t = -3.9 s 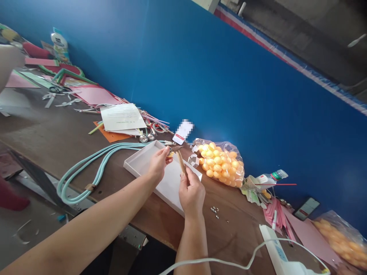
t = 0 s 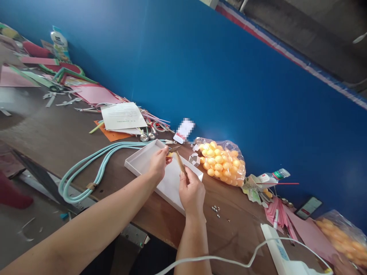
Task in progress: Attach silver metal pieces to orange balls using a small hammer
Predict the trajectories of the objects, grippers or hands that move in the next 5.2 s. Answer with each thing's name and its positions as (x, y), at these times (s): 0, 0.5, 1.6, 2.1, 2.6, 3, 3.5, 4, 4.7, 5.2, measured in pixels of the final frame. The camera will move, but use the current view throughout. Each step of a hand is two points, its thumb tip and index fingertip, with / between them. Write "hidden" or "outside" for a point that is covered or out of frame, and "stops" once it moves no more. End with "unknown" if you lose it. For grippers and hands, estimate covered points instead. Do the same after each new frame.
small wooden-handled hammer: (182, 167) (183, 166) (184, 167) (187, 169) (182, 180) (182, 181) (209, 215) stops
orange ball with silver metal pieces: (169, 154) (169, 153) (169, 154) (167, 152) (166, 150) (175, 157) (182, 165) stops
small silver metal piece: hidden hidden hidden hidden hidden hidden hidden hidden (224, 190) (188, 164)
left hand: (170, 144)/(169, 150) (171, 145)/(171, 149) (168, 146)/(169, 150) (165, 144)/(166, 149) (164, 143)/(166, 146) (177, 149)/(177, 154) (186, 157)/(185, 162) (186, 157)/(184, 162) (183, 157)/(183, 162) (183, 156)/(184, 161)
right hand: (184, 173)/(185, 164) (185, 173)/(186, 164) (184, 173)/(185, 165) (187, 174)/(188, 166) (182, 183)/(180, 177) (183, 176)/(185, 171) (206, 176)/(203, 172) (219, 208)/(217, 206) (227, 189)/(227, 189) (190, 164)/(190, 164)

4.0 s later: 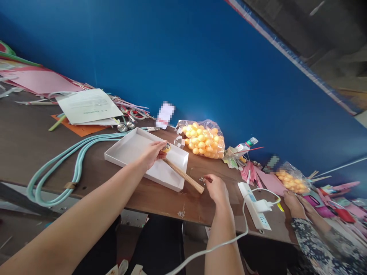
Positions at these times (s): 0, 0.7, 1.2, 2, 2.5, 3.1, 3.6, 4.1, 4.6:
small silver metal piece: hidden (207, 162) (172, 146) stops
left hand: (169, 140)/(169, 145) (167, 140)/(168, 145) (167, 140)/(169, 145) (167, 140)/(170, 145) (169, 140)/(172, 146) (172, 143)/(175, 146) stops
right hand: (205, 179)/(204, 178) (209, 161)/(209, 161) (174, 146)/(175, 146) (175, 151)/(177, 151) stops

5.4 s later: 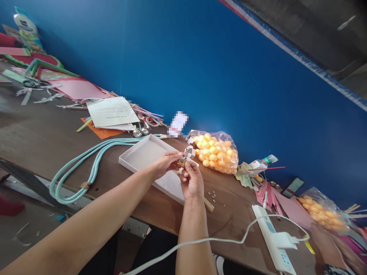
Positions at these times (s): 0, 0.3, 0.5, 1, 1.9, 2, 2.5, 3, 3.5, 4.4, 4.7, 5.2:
small wooden-handled hammer: (205, 202) (205, 202) (205, 202) (205, 202) (187, 182) (186, 183) (191, 162) (186, 160) (183, 160) (180, 161) stops
orange ball with silver metal pieces: (182, 161) (182, 161) (181, 161) (181, 161) (170, 147) (170, 147) (168, 146) (169, 147) (166, 145) stops
left hand: (184, 154)/(188, 156) (185, 154)/(188, 157) (185, 154)/(187, 157) (186, 155)/(187, 157) (173, 141)/(173, 144) (172, 141)/(173, 144) (168, 139)/(170, 140) (168, 139)/(171, 139) (164, 138)/(169, 140) stops
right hand: (186, 163)/(187, 163) (186, 163)/(187, 164) (185, 162)/(187, 164) (184, 162)/(186, 165) (177, 171)/(180, 167) (176, 174)/(178, 170) (191, 165)/(192, 159) (185, 166)/(188, 156) (183, 166)/(186, 156) (181, 166)/(183, 156) stops

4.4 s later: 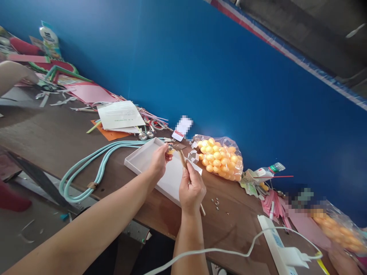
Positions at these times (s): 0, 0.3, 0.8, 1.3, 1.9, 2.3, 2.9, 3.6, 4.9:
small wooden-handled hammer: (185, 165) (184, 165) (183, 166) (183, 165) (182, 166) (181, 166) (182, 166) (186, 165) (196, 186)
orange ball with silver metal pieces: (170, 150) (169, 150) (169, 151) (169, 152) (168, 152) (167, 152) (167, 152) (170, 151) (176, 154)
left hand: (169, 143)/(173, 144) (170, 143)/(173, 144) (169, 143)/(172, 145) (168, 143)/(171, 146) (168, 142)/(170, 147) (167, 142)/(169, 147) (166, 143)/(168, 147) (169, 145)/(173, 144) (175, 146)/(182, 149)

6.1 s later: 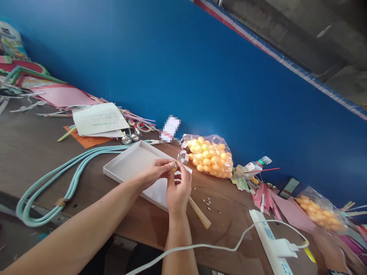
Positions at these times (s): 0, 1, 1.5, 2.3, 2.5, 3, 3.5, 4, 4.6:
small silver metal piece: hidden hidden hidden hidden hidden hidden (210, 170) (177, 162) (174, 164)
left hand: (176, 164)/(180, 166) (173, 158)/(171, 158) (173, 159)/(172, 160) (175, 161)/(173, 162) (175, 161)/(173, 163) (175, 161)/(173, 163) (173, 159)/(175, 157) (170, 157)/(174, 156) (170, 157)/(174, 156)
right hand: (172, 171)/(178, 162) (223, 192)/(219, 189) (210, 203)/(209, 201) (212, 207)/(212, 205) (210, 205)/(209, 206) (210, 203)/(207, 202) (211, 174)/(208, 171) (178, 163)/(178, 163) (175, 164)/(176, 164)

